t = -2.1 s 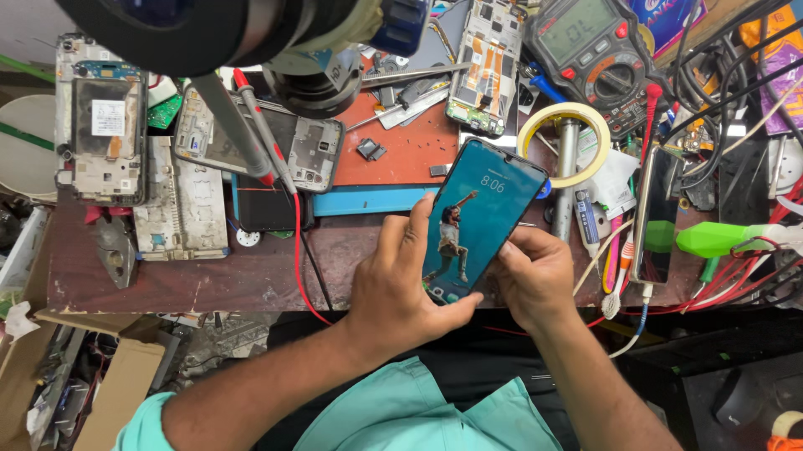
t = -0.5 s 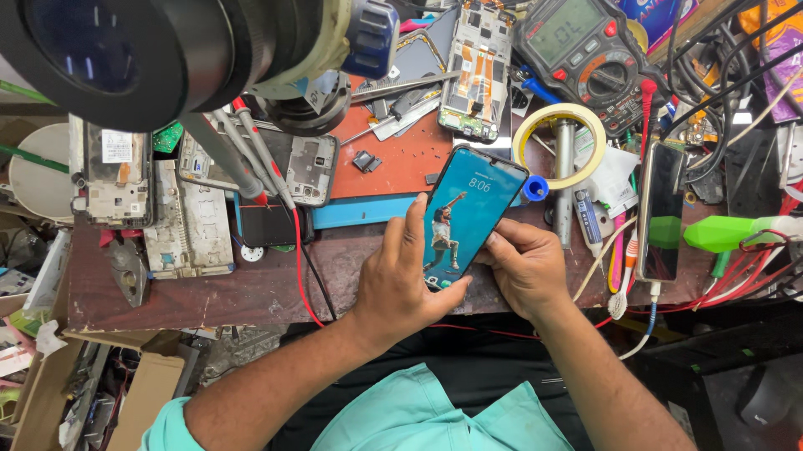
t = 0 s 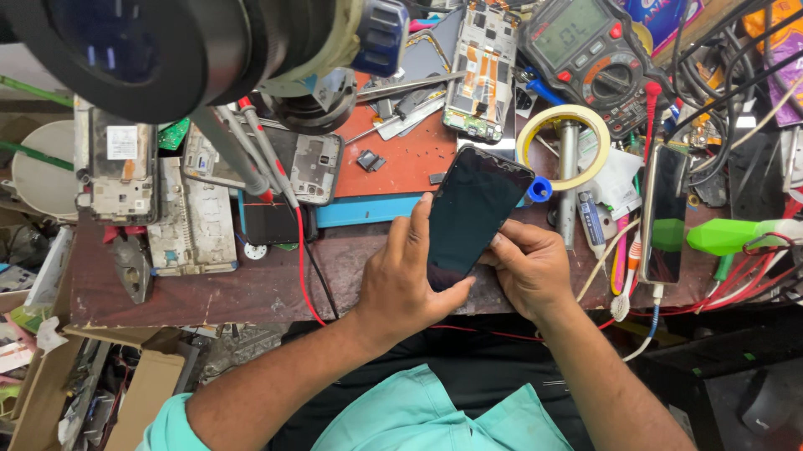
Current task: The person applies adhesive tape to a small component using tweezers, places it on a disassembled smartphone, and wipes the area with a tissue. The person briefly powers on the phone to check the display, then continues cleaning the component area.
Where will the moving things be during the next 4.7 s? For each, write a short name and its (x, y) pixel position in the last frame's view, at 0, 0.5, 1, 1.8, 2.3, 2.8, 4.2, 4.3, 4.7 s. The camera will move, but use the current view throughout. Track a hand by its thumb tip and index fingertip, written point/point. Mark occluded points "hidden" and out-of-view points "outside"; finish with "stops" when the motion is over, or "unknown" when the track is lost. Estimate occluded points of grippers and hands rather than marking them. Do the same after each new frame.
black smartphone with open back: (472, 215) (469, 214) (468, 215) (464, 212) (451, 209) (444, 200) (450, 209) stops
left hand: (468, 283)/(422, 195) (467, 282)/(420, 191) (468, 283)/(421, 192) (465, 278)/(419, 186) (458, 273)/(408, 183) (454, 265)/(406, 175) (458, 273)/(408, 183) stops
right hand: (494, 236)/(479, 219) (492, 233)/(476, 217) (493, 235)/(478, 220) (488, 230)/(474, 215) (477, 227)/(464, 213) (472, 214)/(456, 200) (474, 226)/(461, 210) stops

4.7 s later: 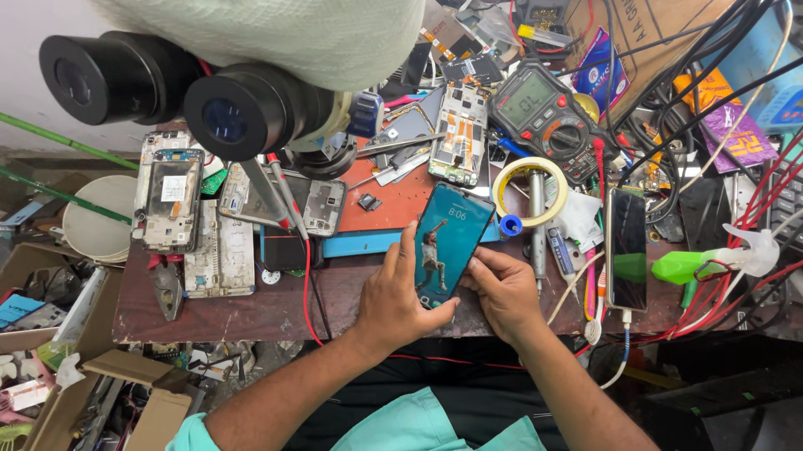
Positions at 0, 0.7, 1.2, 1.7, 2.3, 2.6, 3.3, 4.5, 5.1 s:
black smartphone with open back: (448, 244) (375, 242) (433, 274) (444, 265) (437, 253) stops
long metal tweezers: hidden (440, 254) (490, 261) (549, 269) (520, 299) (521, 303) stops
left hand: (454, 304)/(409, 218) (384, 271)/(392, 232) (411, 306)/(423, 263) (430, 289)/(425, 273) (419, 258)/(426, 234) (441, 270)/(422, 244) (434, 262)/(422, 244) stops
right hand: (473, 261)/(460, 248) (469, 269)/(471, 251) (601, 258)/(595, 237) (533, 269)/(537, 259) (487, 281)/(501, 275) (487, 283)/(498, 278) (485, 291)/(510, 290) (490, 286)/(522, 286) (488, 289)/(523, 290)

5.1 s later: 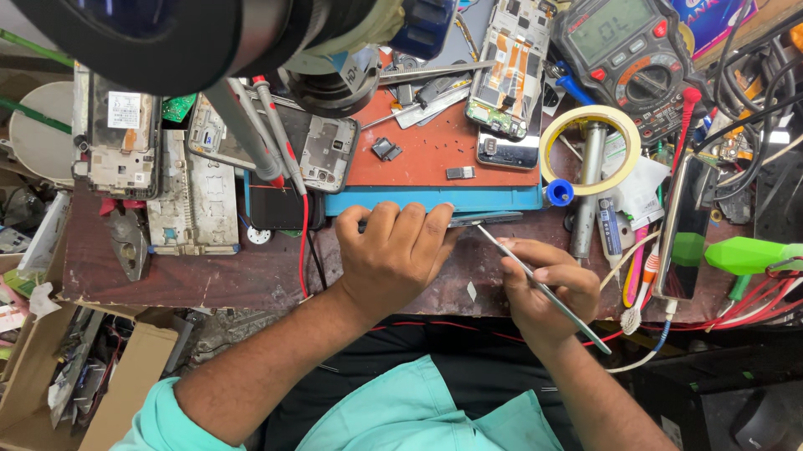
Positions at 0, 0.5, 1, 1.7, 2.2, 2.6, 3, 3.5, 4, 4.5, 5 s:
black smartphone with open back: (455, 220) (457, 220) (457, 220) (458, 220) (458, 219) (440, 216) (436, 216) (434, 217) (437, 216) (452, 218) (465, 218)
long metal tweezers: (542, 287) (543, 284) (537, 290) (531, 297) (660, 305) (488, 273) (492, 255) stops
white tissue: (641, 185) (641, 185) (641, 185) (641, 185) (641, 185) (641, 185) (641, 185) (641, 185) (633, 192) (514, 257) (480, 269)
left hand: (453, 226)/(442, 205) (454, 227)/(443, 205) (454, 228)/(443, 204) (456, 230)/(445, 200) (455, 229)/(447, 195) (431, 234)/(447, 220) (423, 228)/(431, 225) (435, 226)/(424, 229) (438, 225)/(430, 232) (473, 291)/(455, 236) (462, 257)/(451, 249)
right hand: (508, 261)/(549, 267) (507, 255)/(545, 260) (500, 265)/(545, 270) (491, 267)/(535, 276) (603, 297)/(588, 268) (502, 287)/(510, 272) (669, 207)/(675, 196) (634, 195)/(649, 187) (650, 186)/(654, 187) (530, 255)/(521, 248) (506, 274)/(514, 259)

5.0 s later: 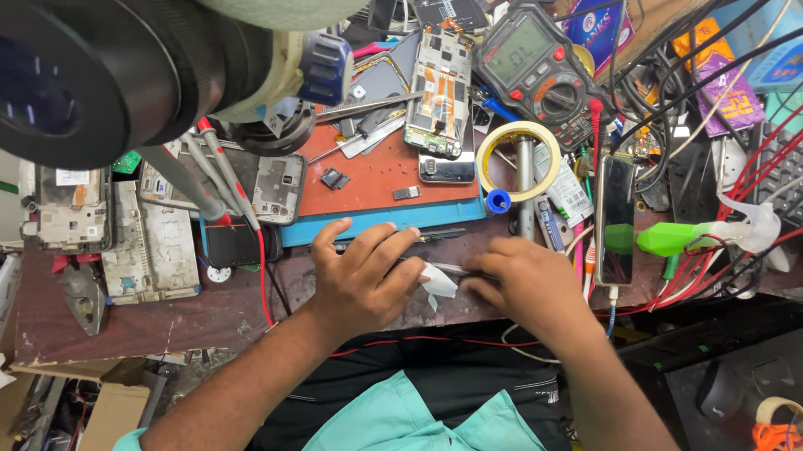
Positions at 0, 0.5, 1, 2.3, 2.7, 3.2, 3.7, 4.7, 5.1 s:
black smartphone with open back: (422, 234) (422, 236) (421, 237) (418, 238) (405, 230) (403, 221) (382, 228) stops
long metal tweezers: (454, 271) (708, 275) (454, 348) (459, 305) (510, 312) (522, 316) (508, 340) (535, 282) (514, 283)
white tissue: (437, 281) (433, 274) (432, 270) (427, 256) (438, 251) (451, 256) (419, 297) (388, 291) (399, 302)
left hand: (426, 272)/(414, 265) (424, 273)/(406, 270) (421, 273)/(403, 271) (424, 274)/(404, 270) (418, 259)/(416, 233) (406, 244)/(391, 197) (415, 283)/(449, 251) (397, 271)/(409, 252) (403, 284)/(416, 237)
right hand: (471, 284)/(478, 269) (677, 293)/(688, 267) (437, 351)/(444, 342) (441, 310)/(455, 313) (479, 293)/(513, 303) (491, 298)/(533, 310) (484, 334)/(532, 333) (510, 283)/(513, 264) (504, 287)/(508, 273)

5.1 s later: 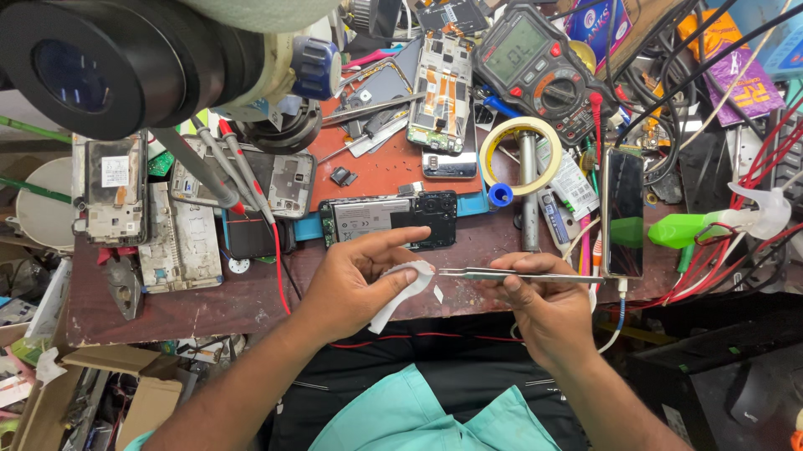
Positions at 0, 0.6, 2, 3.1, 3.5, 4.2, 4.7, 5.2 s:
white tissue: (404, 289) (409, 293) (467, 334) (459, 315) (438, 269) (416, 186) (462, 218) (469, 240)
green spray bottle with white trigger: (709, 228) (709, 228) (709, 228) (709, 228) (709, 228) (680, 218) (532, 282) (531, 287)
left hand: (412, 277)/(425, 232) (414, 278)/(425, 232) (460, 344)/(463, 328) (456, 322)/(447, 310) (446, 265)/(459, 262) (418, 189)/(423, 196) (432, 232)/(468, 207) (436, 251)/(478, 230)
right hand: (513, 281)/(517, 268) (508, 283)/(510, 278) (478, 301)/(463, 329) (471, 344)/(465, 297) (454, 270)/(467, 267) (695, 178)/(732, 176) (532, 209)/(490, 221) (511, 222)/(482, 247)

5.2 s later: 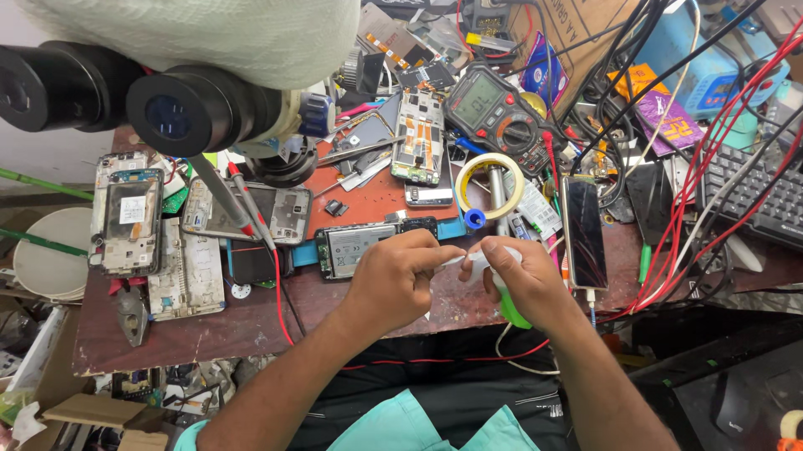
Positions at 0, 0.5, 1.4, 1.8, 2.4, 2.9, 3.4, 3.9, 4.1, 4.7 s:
white tissue: (453, 261) (456, 268) (457, 266) (457, 266) (432, 261) (423, 247) (432, 244) (442, 254) (443, 263) (484, 252)
green spray bottle with white trigger: (508, 294) (508, 294) (504, 292) (502, 291) (648, 218) (656, 224) stops
left hand: (423, 273)/(460, 251) (425, 278)/(466, 259) (424, 278)/(463, 258) (427, 276)/(465, 258) (427, 269)/(450, 250) (439, 254)/(428, 209) (443, 251)/(424, 249) (439, 260)/(430, 248) (449, 266)/(440, 242) (481, 284)/(478, 298)
right hand: (489, 243)/(466, 269) (489, 246)/(474, 273) (489, 248)/(475, 277) (489, 249)/(477, 278) (654, 178)/(663, 176) (593, 212)/(611, 200) (592, 231)/(604, 223) (455, 265)/(444, 246) (455, 265)/(451, 246) (484, 255)/(490, 233)

